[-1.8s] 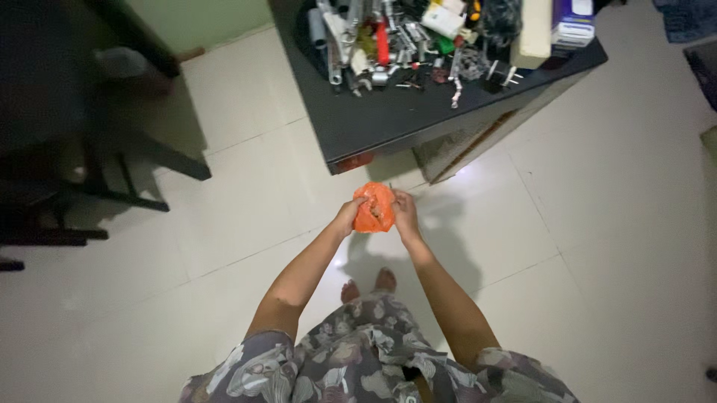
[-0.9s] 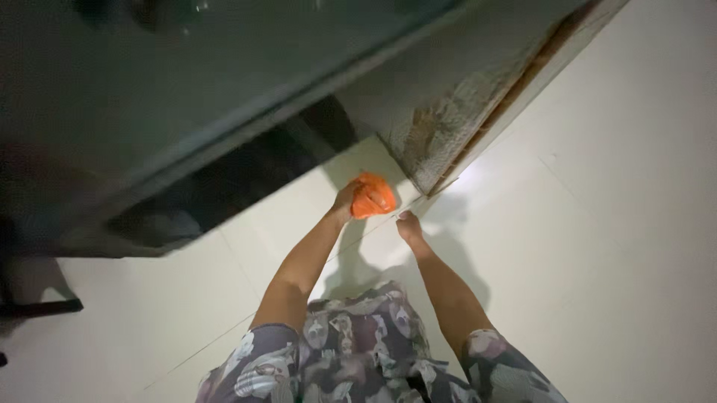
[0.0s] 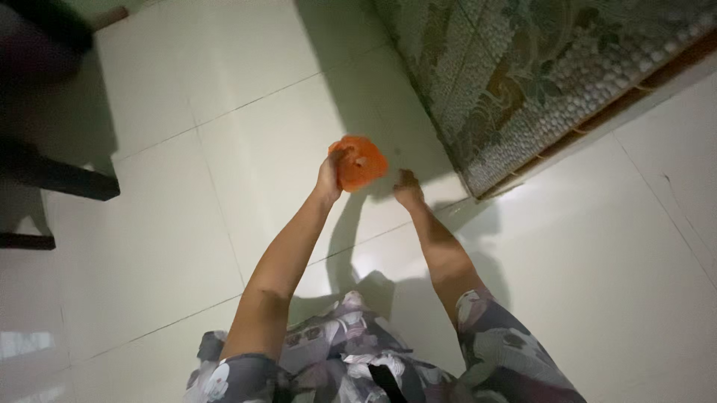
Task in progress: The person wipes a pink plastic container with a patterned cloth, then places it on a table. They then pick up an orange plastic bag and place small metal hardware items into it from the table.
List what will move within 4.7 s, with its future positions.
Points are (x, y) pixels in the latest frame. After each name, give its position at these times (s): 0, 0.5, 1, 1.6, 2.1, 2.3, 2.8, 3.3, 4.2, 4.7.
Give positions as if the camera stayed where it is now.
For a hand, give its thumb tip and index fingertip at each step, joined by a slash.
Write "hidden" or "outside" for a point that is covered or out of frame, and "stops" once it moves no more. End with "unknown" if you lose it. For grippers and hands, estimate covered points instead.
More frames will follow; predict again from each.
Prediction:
orange plastic bag: (360, 163) (340, 186) (354, 190) (371, 201) (388, 199) (413, 190) (520, 187) (622, 160) (389, 135) (388, 180)
left hand: (339, 149)/(348, 143) (324, 174)/(332, 169) (338, 177)/(344, 170) (355, 187)/(365, 180) (375, 181)/(390, 178) (410, 169)/(426, 167) (524, 162)/(536, 163) (618, 122)/(627, 121) (326, 84)/(366, 78) (346, 153)/(362, 130)
right hand: (394, 182)/(399, 163) (383, 176)/(394, 151) (407, 196)/(404, 190) (419, 210)/(423, 195) (413, 226)/(413, 222) (430, 227)/(431, 229) (533, 185)/(524, 189) (595, 162)/(608, 143) (545, 84)/(529, 86) (502, 151)/(473, 121)

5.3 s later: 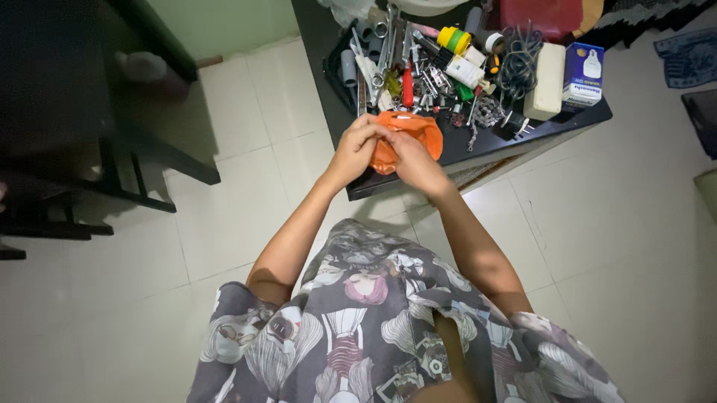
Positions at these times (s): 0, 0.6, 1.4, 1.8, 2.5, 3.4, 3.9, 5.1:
orange plastic bag: (408, 140) (411, 149) (414, 150) (417, 154) (415, 155) (406, 148) (398, 146) (397, 157)
silver metal bolt: hidden hidden hidden hidden hidden (428, 102) (394, 153) (391, 157)
left hand: (379, 135)/(389, 131) (386, 155)/(397, 133) (400, 150)/(395, 117) (398, 153)/(399, 150) (389, 143)/(390, 147) (383, 134)/(385, 137) (379, 127)/(382, 126) (381, 139)/(381, 143)
right hand: (394, 150)/(382, 133) (450, 104)/(447, 99) (445, 100)/(452, 93) (442, 100)/(447, 88) (442, 92)/(443, 85) (435, 100)/(439, 96) (390, 166)/(393, 130) (410, 110)/(414, 105)

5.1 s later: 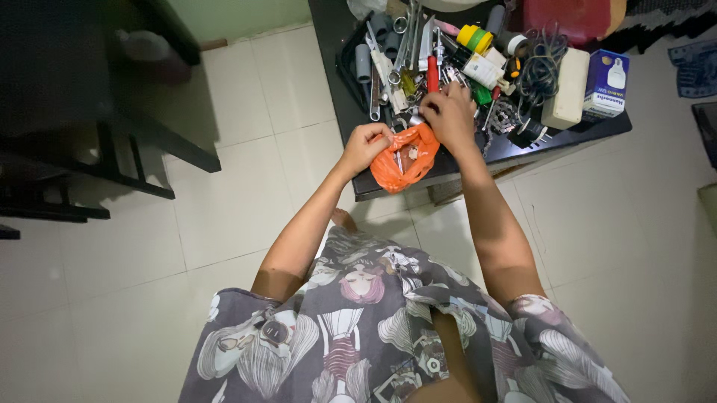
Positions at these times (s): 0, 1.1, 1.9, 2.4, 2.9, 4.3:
left hand: (390, 139)/(390, 143) (387, 124)/(389, 129) (389, 124)/(390, 129) (391, 139)/(392, 144) (391, 136)/(391, 140) (390, 129)/(391, 134)
right hand: (421, 111)/(425, 105) (442, 92)/(438, 83) (429, 117)/(425, 116) (425, 108)/(419, 102) (423, 106)/(424, 101) (425, 94)/(428, 85)

